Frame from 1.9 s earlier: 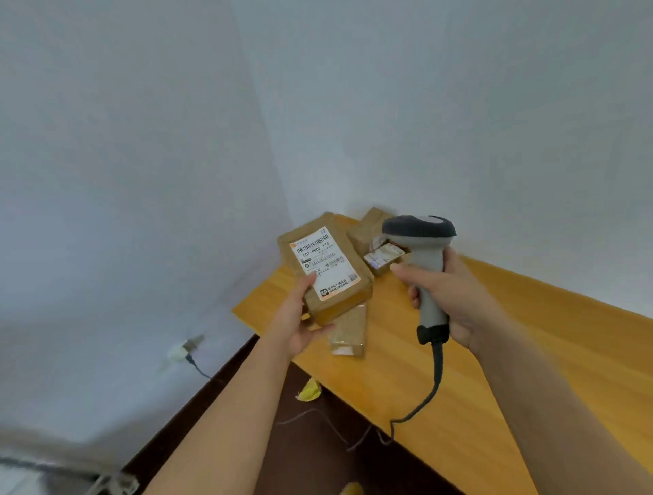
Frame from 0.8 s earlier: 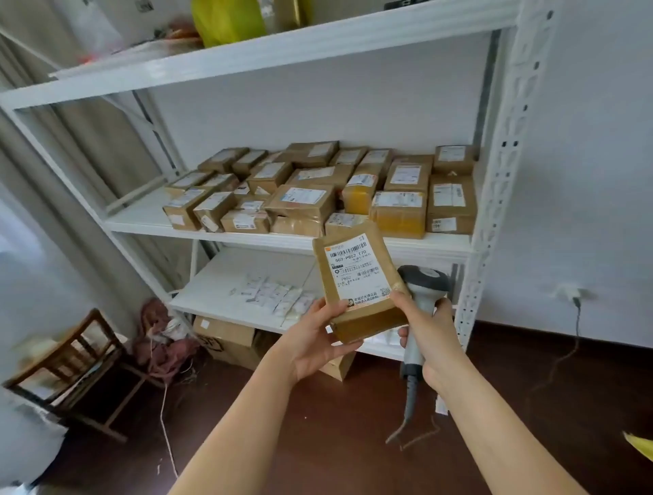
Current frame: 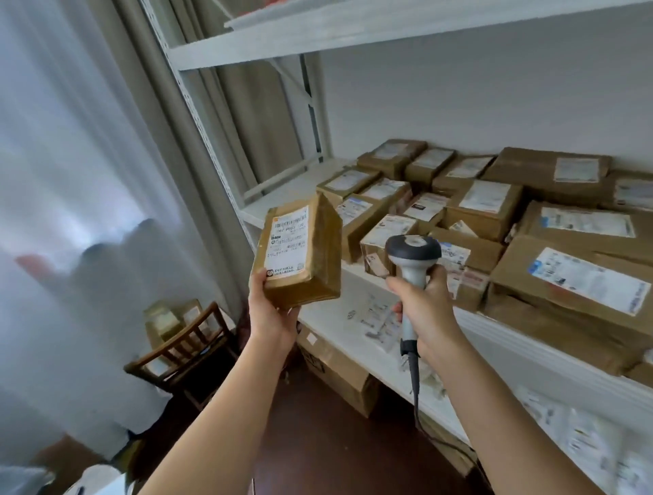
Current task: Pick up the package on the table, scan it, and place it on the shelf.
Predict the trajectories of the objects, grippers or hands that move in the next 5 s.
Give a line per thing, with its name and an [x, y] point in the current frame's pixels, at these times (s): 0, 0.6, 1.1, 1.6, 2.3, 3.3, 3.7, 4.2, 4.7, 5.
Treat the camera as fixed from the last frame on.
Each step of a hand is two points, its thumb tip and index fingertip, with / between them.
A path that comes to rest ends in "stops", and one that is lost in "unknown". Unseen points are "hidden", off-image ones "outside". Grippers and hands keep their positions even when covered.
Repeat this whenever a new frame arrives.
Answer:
gray handheld barcode scanner: [413, 276] [369, 227] [381, 224] [426, 242] hidden hidden hidden hidden hidden hidden
yellow-taped box with orange-cornered label: [298, 252] [306, 223] [311, 220] stops
left hand: [269, 268]/[276, 268] [273, 215]/[277, 223] [285, 210]/[275, 228] [306, 208]/[290, 199] outside unknown
right hand: [390, 280]/[407, 267] [354, 230]/[369, 218] [367, 223]/[380, 214] [408, 240]/[423, 230] unknown

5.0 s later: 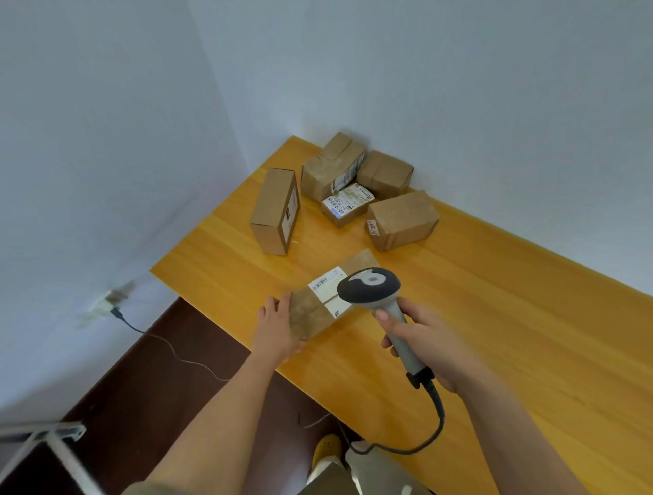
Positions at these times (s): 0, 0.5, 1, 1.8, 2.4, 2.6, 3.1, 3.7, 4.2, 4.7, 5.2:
gray handheld barcode scanner: [384, 309] [385, 317] [365, 297] outside hidden hidden hidden hidden hidden hidden hidden
long narrow taped cardboard box: [331, 294] [331, 303] [295, 289] outside hidden hidden hidden hidden hidden hidden hidden
left hand: [306, 342]/[287, 290] [296, 348]/[285, 289] [287, 360]/[255, 325] outside unknown
right hand: [374, 310]/[368, 304] [372, 315]/[367, 313] [331, 308]/[363, 267] unknown

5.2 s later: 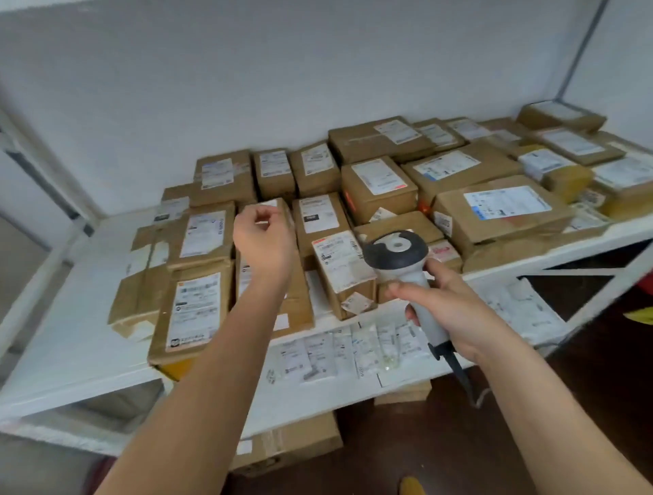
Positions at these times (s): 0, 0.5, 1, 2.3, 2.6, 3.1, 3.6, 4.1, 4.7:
gray handheld barcode scanner: [406, 278] outside outside outside outside outside outside outside outside
left hand: [271, 219]/[281, 212] [645, 220]/outside outside outside outside outside outside outside outside
right hand: [386, 288]/[392, 267] outside outside outside outside outside outside outside outside

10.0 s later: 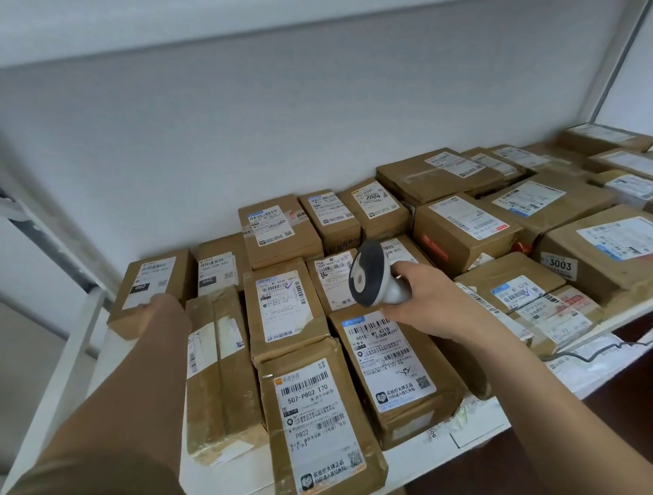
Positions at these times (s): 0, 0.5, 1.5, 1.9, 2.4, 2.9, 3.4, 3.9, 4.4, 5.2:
gray handheld barcode scanner: [384, 282] [392, 280] outside outside outside outside outside outside outside outside
right hand: [381, 308]/[379, 284] [389, 307]/[390, 283] outside outside outside outside outside outside outside outside

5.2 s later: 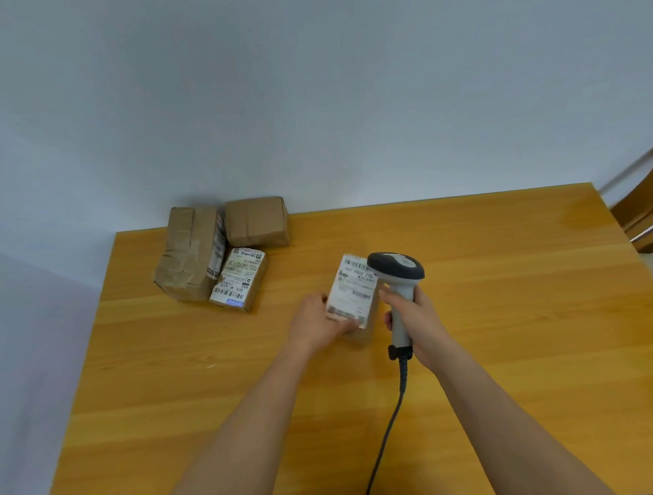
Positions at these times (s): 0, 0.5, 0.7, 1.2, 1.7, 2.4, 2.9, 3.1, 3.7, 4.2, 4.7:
gray handheld barcode scanner: [400, 291] [412, 302] [417, 310] [433, 322] [395, 325] [326, 369] hidden hidden hidden hidden hidden
small cardboard box with white label and end sticker: [353, 292] [353, 303] [354, 305] [355, 306] [340, 309] [252, 435] hidden hidden hidden hidden hidden
left hand: [358, 322]/[333, 299] [355, 322]/[346, 318] [354, 322]/[347, 317] [354, 320]/[349, 314] [347, 328]/[339, 321] [257, 412]/[222, 393] unknown
right hand: [377, 290]/[381, 284] [394, 290]/[395, 298] [397, 295]/[396, 304] [411, 304]/[411, 314] [367, 333]/[380, 316] [301, 409]/[305, 360] unknown

